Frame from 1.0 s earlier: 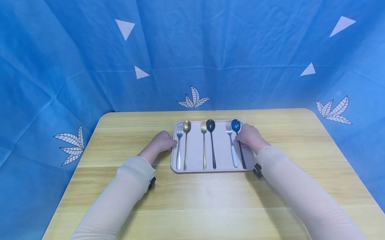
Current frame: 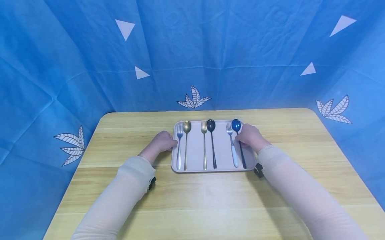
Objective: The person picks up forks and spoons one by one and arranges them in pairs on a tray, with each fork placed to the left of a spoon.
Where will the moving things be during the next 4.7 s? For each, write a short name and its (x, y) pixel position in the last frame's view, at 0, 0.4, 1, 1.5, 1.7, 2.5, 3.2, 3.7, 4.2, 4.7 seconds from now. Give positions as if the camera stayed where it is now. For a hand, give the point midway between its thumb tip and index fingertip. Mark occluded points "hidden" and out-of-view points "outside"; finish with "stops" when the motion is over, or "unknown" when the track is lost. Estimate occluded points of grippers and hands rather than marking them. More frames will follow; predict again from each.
right hand: (238, 138) (238, 139) (243, 138) (248, 138) (249, 137) (250, 140) stops

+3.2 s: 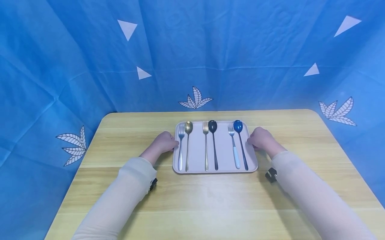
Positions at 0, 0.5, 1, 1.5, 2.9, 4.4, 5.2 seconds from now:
left hand: (171, 145) (172, 146) (172, 146) (172, 146) (169, 143) (171, 136) (176, 143)
right hand: (251, 142) (250, 142) (251, 142) (251, 142) (257, 138) (251, 133) unknown

